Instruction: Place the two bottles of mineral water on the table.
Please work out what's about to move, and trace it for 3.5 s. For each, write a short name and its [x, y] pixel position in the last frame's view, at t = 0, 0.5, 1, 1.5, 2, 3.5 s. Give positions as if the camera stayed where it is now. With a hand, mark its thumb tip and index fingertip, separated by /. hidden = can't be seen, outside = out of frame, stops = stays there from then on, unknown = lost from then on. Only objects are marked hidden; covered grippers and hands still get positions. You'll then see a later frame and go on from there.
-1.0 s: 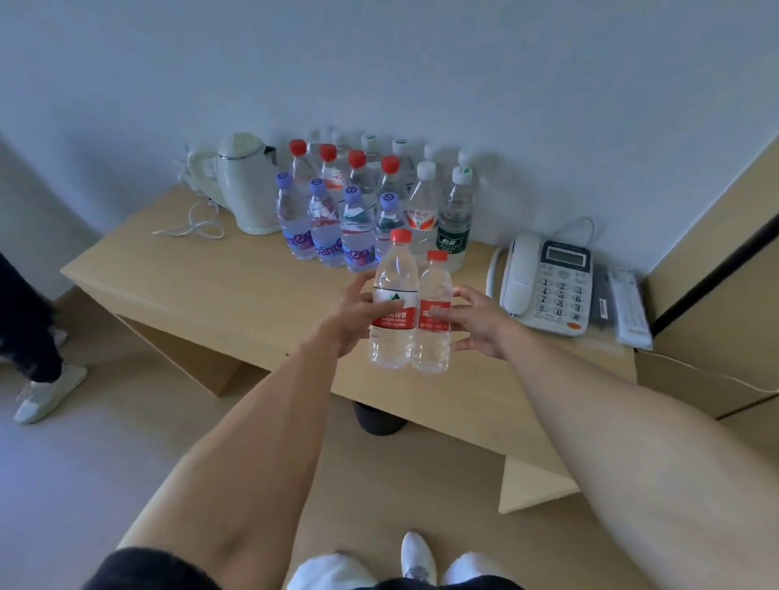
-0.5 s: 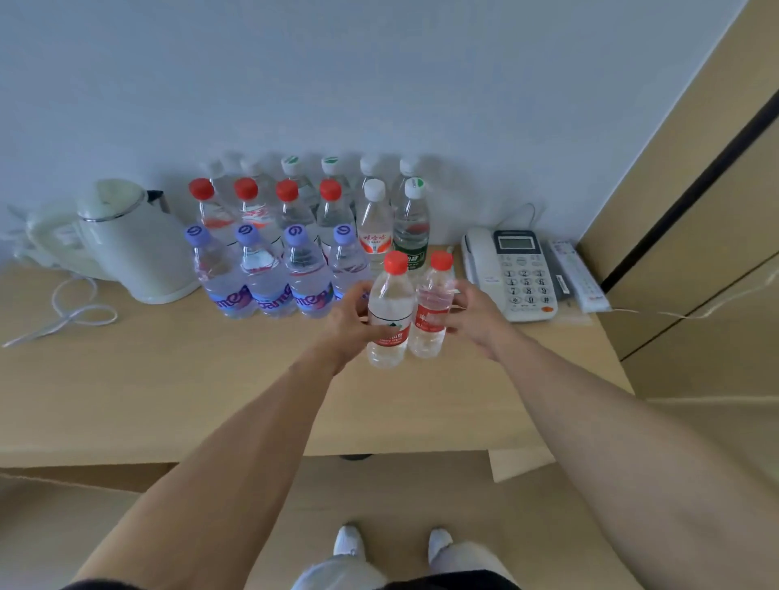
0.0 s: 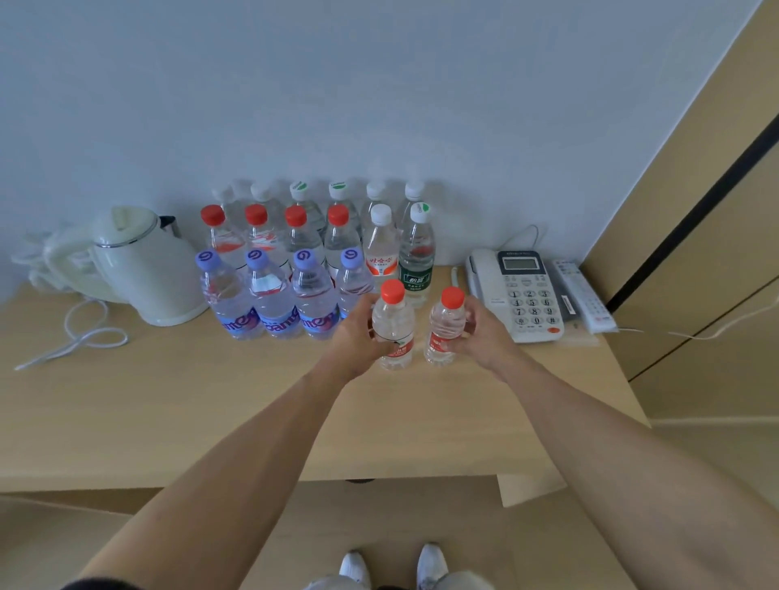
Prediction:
larger red-capped water bottle with red and white label: [393, 327] [398, 328] [399, 292] [397, 292] stops
smaller red-capped water bottle with red label: [446, 328] [449, 326] [449, 327] [445, 298] [431, 290] [429, 292]
left hand: [399, 349]/[386, 303] [400, 302]/[399, 273] [401, 264]/[403, 241] [393, 258]/[400, 240] [391, 256]/[400, 239] [397, 257]/[391, 241]
right hand: [439, 351]/[449, 307] [438, 324]/[450, 297] [446, 320]/[452, 297] [446, 289]/[451, 271] [430, 279]/[436, 262] [427, 282]/[437, 264]

